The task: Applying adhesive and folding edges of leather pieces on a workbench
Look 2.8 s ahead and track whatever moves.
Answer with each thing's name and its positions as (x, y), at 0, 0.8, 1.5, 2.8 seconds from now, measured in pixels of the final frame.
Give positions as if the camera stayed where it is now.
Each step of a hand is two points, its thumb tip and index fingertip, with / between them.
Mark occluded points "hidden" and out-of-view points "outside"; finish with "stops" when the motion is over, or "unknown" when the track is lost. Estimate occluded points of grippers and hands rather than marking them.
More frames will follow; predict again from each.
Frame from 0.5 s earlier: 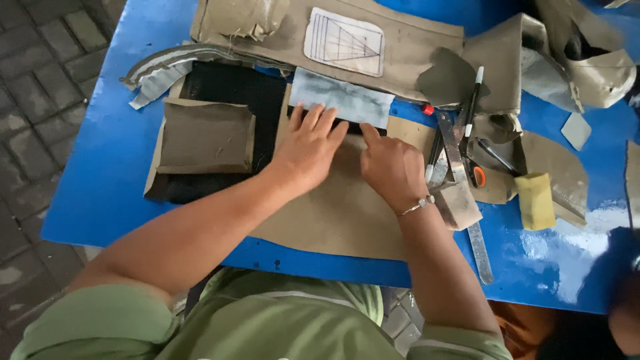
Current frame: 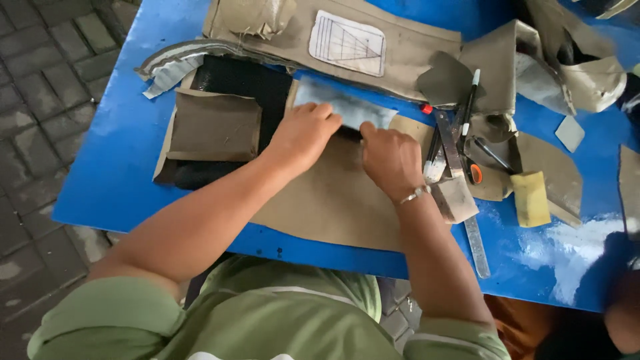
black leather strip with pale blue-gray backing: (343, 110) (332, 122) (329, 122) (338, 123)
small white glue bottle: (435, 165) (371, 125) (361, 125) (390, 134)
left hand: (328, 130)/(335, 131) (350, 182)/(347, 156) (344, 181)/(348, 152) (353, 185)/(349, 147)
right hand: (369, 141)/(372, 141) (367, 123)/(370, 109) (350, 128)/(354, 111) (385, 139)/(388, 125)

